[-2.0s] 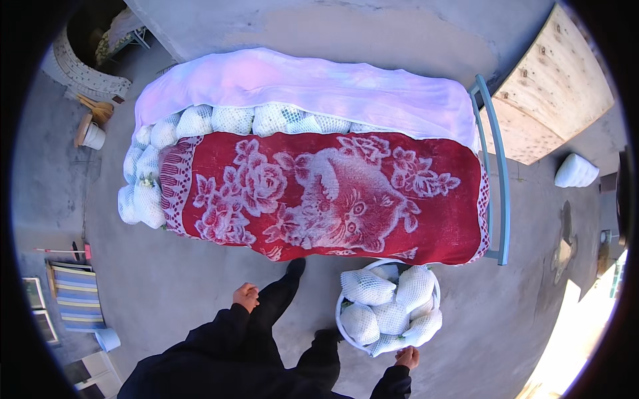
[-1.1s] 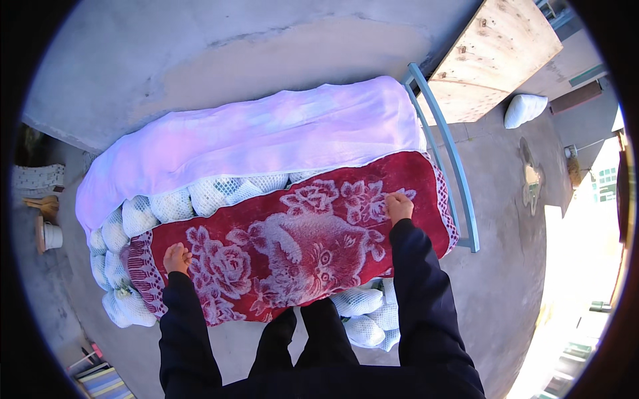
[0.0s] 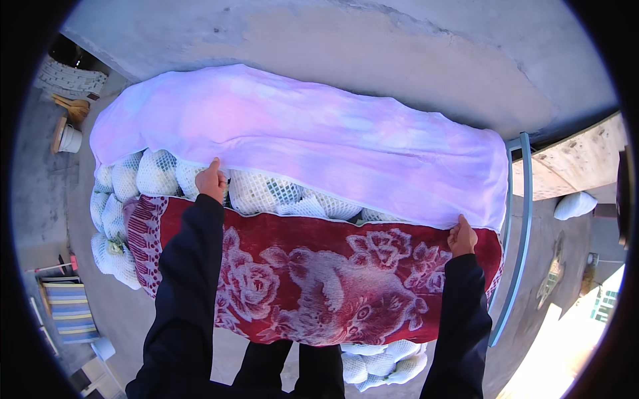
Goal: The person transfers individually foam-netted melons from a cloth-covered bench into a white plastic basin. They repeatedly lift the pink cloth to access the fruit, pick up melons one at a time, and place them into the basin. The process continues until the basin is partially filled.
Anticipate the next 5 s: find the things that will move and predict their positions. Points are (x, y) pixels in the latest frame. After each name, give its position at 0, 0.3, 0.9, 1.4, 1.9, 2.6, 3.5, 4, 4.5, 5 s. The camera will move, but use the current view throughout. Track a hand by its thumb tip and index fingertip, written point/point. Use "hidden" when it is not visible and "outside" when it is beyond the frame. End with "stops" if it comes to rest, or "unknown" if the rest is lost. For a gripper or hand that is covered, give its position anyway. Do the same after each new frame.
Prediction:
pink cloth: (305, 138) (302, 137) (324, 73) (343, 101) (372, 91) (353, 65) (323, 88) (295, 96) (269, 103) (321, 111)
left hand: (216, 158)/(215, 168) (215, 157)/(211, 164) (146, 53)/(147, 51) (146, 67)/(144, 66) (145, 53)/(147, 51) (164, 25)/(162, 30) (171, 60)/(169, 66) (190, 82)/(191, 88) (165, 112)/(168, 112) (186, 252)/(190, 253)
right hand: (461, 216)/(460, 225) (475, 220)/(473, 222) (562, 162)/(558, 160) (554, 171)/(551, 169) (561, 155)/(555, 153) (558, 119)/(554, 117) (533, 96)/(530, 98) (503, 122)/(501, 126) (476, 154)/(475, 160) (478, 185)/(477, 186)

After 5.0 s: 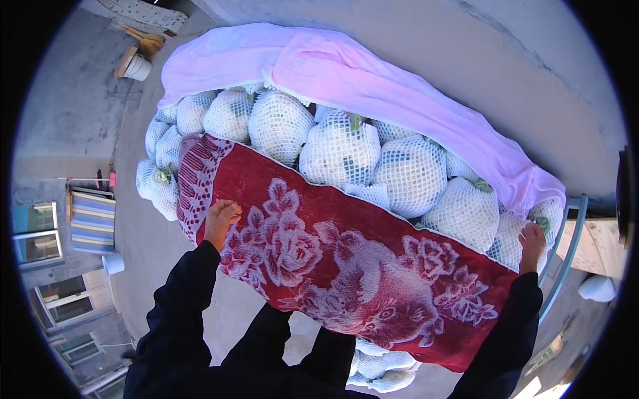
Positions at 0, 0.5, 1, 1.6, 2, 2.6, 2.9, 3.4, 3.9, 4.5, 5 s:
pink cloth: (364, 85) (364, 85) (364, 85) (364, 85) (365, 91) (404, 83) (410, 97) (382, 79) (375, 67) (391, 82) (402, 88)
left hand: (234, 204)/(237, 205) (252, 213)/(255, 213) (268, 194)/(270, 192) (278, 167)/(275, 157) (265, 132)/(258, 114) (292, 90)/(290, 60) (283, 95)/(293, 69) (259, 28)/(260, 28) (235, 28)/(233, 28) (257, 56)/(257, 38) (276, 50)/(272, 43)
right hand: (529, 226)/(528, 225) (494, 336)/(494, 332) (467, 335)/(472, 331) (500, 204)/(515, 188) (508, 200)/(513, 190) (591, 146)/(589, 146) (578, 138)/(576, 137) (582, 150)/(580, 147) (551, 137)/(549, 135) (527, 158)/(527, 159) (528, 164)/(530, 160)

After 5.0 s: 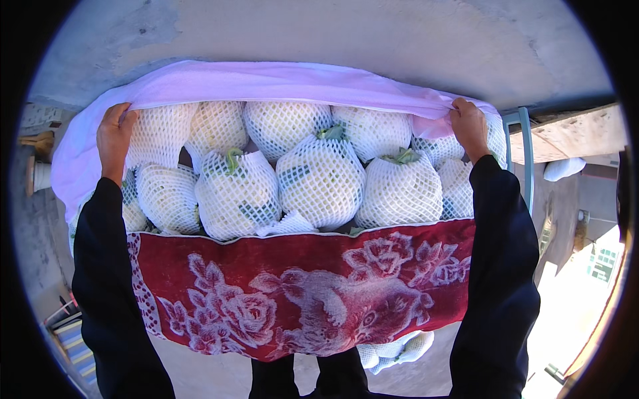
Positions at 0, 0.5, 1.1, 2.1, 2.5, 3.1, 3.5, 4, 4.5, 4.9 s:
pink cloth: (280, 84) (272, 72) (262, 72) (206, 66) stops
foam-netted melon: (374, 338) (374, 338) (374, 338) (374, 338) (374, 338) (371, 332) (374, 336) (382, 381) (306, 333) (229, 170)
left hand: (130, 111)/(125, 104) (125, 87)/(122, 94) (132, 92)/(124, 87) (295, 347)/(301, 339) (319, 354)/(315, 335) (350, 334)/(346, 311) (354, 339)/(349, 318) (363, 384)/(353, 355) (274, 315)/(260, 270) (186, 145)/(190, 136)
right hand: (454, 108)/(455, 102) (437, 91)/(434, 87) (425, 107)/(435, 101) (399, 384)/(400, 382) (359, 366)/(361, 366) (373, 332)/(384, 322) (379, 336)/(388, 327) (401, 379)/(406, 365) (370, 309)/(377, 307) (287, 122)/(295, 131)

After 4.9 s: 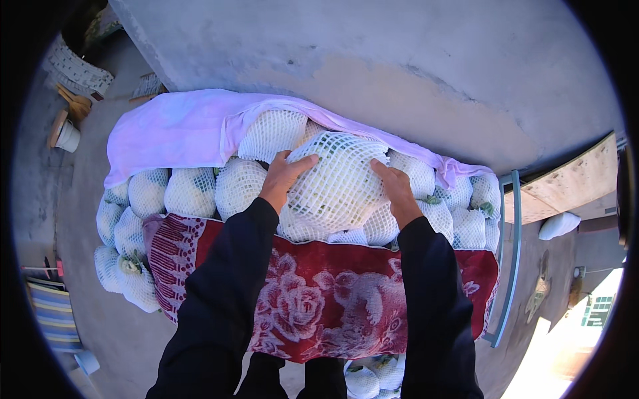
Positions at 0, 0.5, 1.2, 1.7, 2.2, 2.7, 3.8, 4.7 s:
foam-netted melon: (336, 183) (335, 159) (334, 154) stops
foam-netted melon: (361, 382) (361, 382) (361, 382) (361, 382) (361, 382) (361, 382) outside (409, 202)
left hand: (316, 157)/(297, 154) (317, 139)/(295, 135) (302, 154)/(286, 156) (277, 174)/(268, 176) (345, 308)/(346, 305) (350, 376)/(342, 365) outside/(367, 384) (385, 208)/(372, 194)
right hand: (375, 163)/(371, 171) (366, 141)/(361, 152) (358, 124)/(368, 125) (414, 227)/(416, 221) (401, 378)/(402, 375) outside outside (451, 187)/(441, 190)

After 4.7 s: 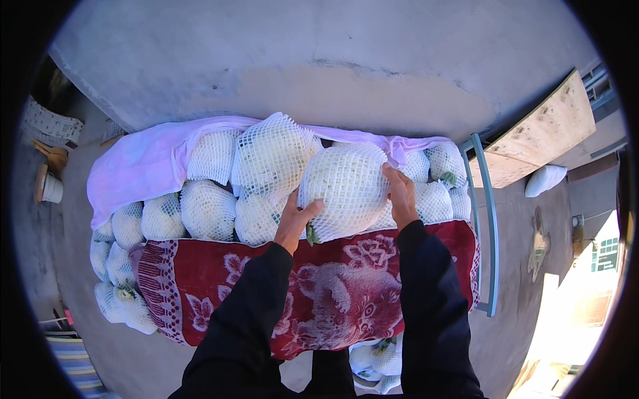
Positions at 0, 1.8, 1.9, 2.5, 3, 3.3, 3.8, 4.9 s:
foam-netted melon: (344, 190) (340, 151) (339, 151) (340, 158) stops
left hand: (317, 200)/(310, 188) (323, 177)/(315, 176) (325, 176)/(317, 175) (314, 168)/(312, 167) (308, 180)/(300, 178) (298, 226)/(295, 221) (311, 290)/(312, 285) (406, 331)/(390, 318)
right hand: (387, 166)/(381, 171) (371, 128)/(368, 133) (367, 126)/(364, 131) (368, 146)/(360, 152) (378, 159)/(376, 164) (411, 193)/(410, 190) (413, 365)/(412, 363) (415, 347)/(408, 349)

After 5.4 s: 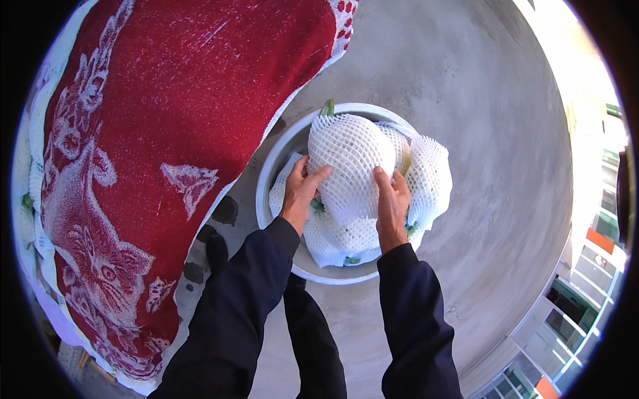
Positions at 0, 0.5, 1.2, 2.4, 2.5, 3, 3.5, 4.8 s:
pink cloth: (45, 299) (45, 299) (45, 299) (26, 163) hidden hidden hidden hidden
foam-netted melon: (350, 167) (330, 243) (44, 179) (46, 161) (46, 144) (55, 77) (53, 83) (64, 76)
left hand: (327, 170)/(312, 157) (200, 315)/(206, 249) unknown
right hand: (379, 172)/(384, 170) (358, 362)/(391, 286) unknown

